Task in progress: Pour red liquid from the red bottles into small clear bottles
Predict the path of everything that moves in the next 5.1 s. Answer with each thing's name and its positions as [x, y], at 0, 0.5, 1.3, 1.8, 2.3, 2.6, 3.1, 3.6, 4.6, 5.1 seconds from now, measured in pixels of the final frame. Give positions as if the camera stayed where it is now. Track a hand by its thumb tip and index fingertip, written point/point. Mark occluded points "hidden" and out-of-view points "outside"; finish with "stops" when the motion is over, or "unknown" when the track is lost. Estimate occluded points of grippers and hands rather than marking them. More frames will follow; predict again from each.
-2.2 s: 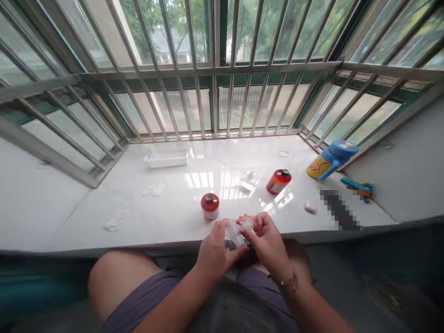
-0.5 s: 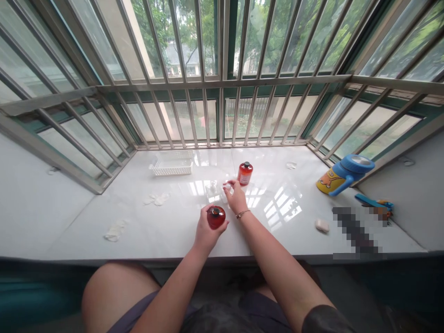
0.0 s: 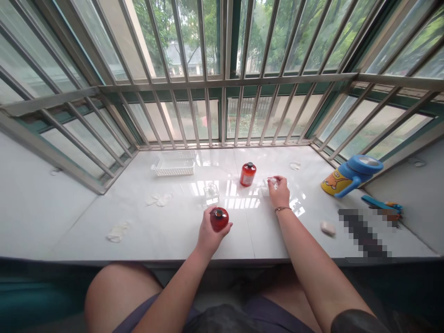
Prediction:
red bottle with white label: [219, 219] [227, 215] [258, 188] stops
red bottle with white label: [248, 175] [248, 175] [248, 175] [248, 175] [222, 176] [221, 192] [235, 222] [234, 221] stops
clear square glass bottle: [268, 190] [252, 184] [284, 192] stops
clear square glass bottle: [212, 191] [212, 191] [212, 191] [213, 189] [203, 213] [198, 213] [199, 210] stops
small black bottle cap: [250, 165] [250, 165] [250, 165] [250, 165] [224, 166] [224, 183] [241, 212] [239, 212] [237, 211] [235, 212]
left hand: [230, 224]/[216, 208] [237, 221]/[223, 204] [240, 205]/[229, 190] [217, 186]/[217, 185] [208, 208]/[205, 204] [206, 210]/[200, 205] [206, 204]/[205, 202] stops
right hand: [269, 181]/[275, 178] [253, 178]/[256, 175] [286, 185]/[286, 181] [297, 184]/[295, 180] [215, 163]/[220, 161] [215, 182]/[222, 180] [232, 215]/[234, 214] [230, 214]/[232, 211] [230, 213]/[230, 209] [226, 216]/[232, 207]

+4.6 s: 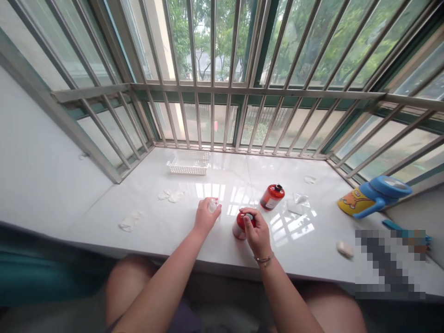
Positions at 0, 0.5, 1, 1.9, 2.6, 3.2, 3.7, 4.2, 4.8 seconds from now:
small whitish bottle cap: [212, 204] [212, 205] [212, 204] [212, 205] [212, 205] [211, 205] [211, 205] [207, 197] [181, 192]
left hand: [218, 206]/[217, 201] [218, 206]/[216, 202] [219, 206]/[216, 201] [219, 207]/[213, 201] [217, 205]/[216, 202] [218, 206]/[213, 203] [217, 206]/[211, 201] [214, 199]/[214, 196] [181, 195]/[183, 189]

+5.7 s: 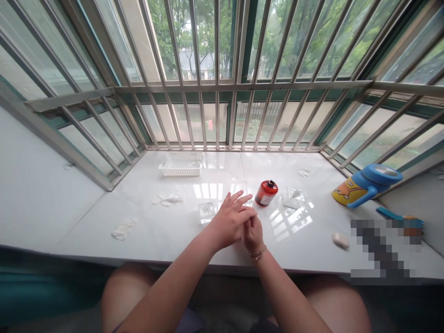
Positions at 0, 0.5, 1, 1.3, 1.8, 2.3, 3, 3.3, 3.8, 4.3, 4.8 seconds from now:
red bottle with white label: [239, 225] [241, 226] [239, 223] [239, 224] [239, 223] [239, 223] [239, 223] [240, 221] [232, 233] [232, 239] [234, 242]
clear square glass bottle: [207, 213] [207, 213] [207, 213] [207, 213] [207, 213] [207, 227] [258, 250] [272, 244] [267, 239] [259, 241] [261, 243]
small black bottle cap: [247, 214] [249, 214] [224, 206] [180, 213] [173, 213] stops
left hand: [242, 220]/[256, 215] [241, 216]/[252, 211] [219, 204]/[224, 204] [176, 211]/[179, 213] [205, 217]/[198, 200] [211, 237]/[205, 216] [249, 263]/[239, 219] [252, 240]/[239, 205] [242, 251]/[236, 223] [238, 257]/[238, 225] [241, 260]/[242, 230]
right hand: [247, 215]/[239, 211] [251, 217]/[239, 214] [247, 218]/[239, 212] [242, 218]/[239, 212] [233, 220]/[239, 212] [255, 231]/[254, 226] [248, 267]/[259, 234] [263, 255]/[275, 232] [260, 250]/[270, 228] [251, 254]/[257, 229] [255, 256]/[257, 229]

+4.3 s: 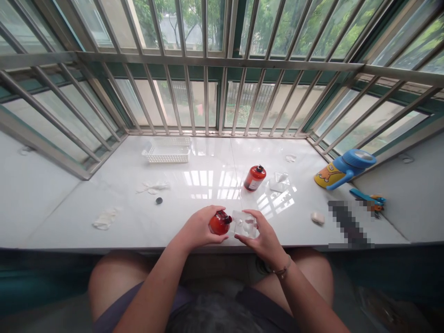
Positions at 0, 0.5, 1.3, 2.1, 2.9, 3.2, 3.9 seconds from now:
right hand: [238, 235]/[244, 213] [241, 237]/[244, 212] [241, 235]/[240, 209] [241, 233]/[237, 207] [242, 231]/[235, 208] stops

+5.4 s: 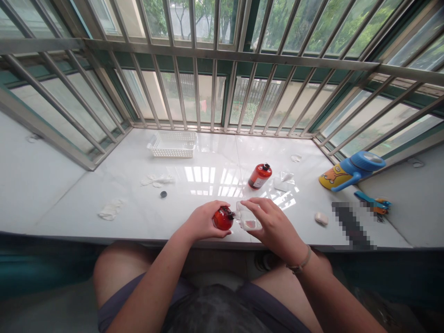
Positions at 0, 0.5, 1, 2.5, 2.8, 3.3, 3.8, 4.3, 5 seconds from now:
right hand: [250, 222]/[241, 204] [250, 221]/[240, 203] [250, 221]/[240, 203] [251, 219]/[240, 201] [251, 218]/[240, 202] [251, 217]/[239, 201] [255, 216]/[239, 201] [258, 213]/[237, 201] [257, 210]/[235, 201]

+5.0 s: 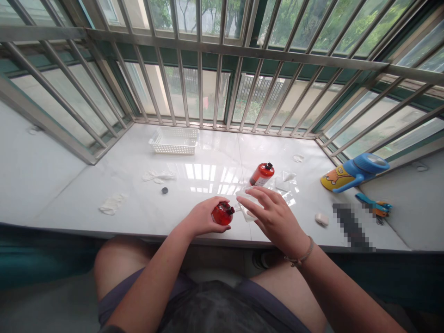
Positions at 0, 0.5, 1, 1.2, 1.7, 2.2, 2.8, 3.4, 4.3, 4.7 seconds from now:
clear square glass bottle: [248, 206] [247, 203] [244, 200] [244, 198] [241, 196] [240, 194] [236, 192] [233, 190] [230, 189] [228, 189]
right hand: [259, 208]/[238, 199] [257, 205]/[236, 199] [254, 204]/[236, 198] [254, 203]/[236, 197] [252, 201]/[234, 196] [251, 201]/[233, 197] [248, 200]/[231, 196] [247, 198]/[228, 197] [245, 197]/[227, 197] [243, 196]/[224, 196]

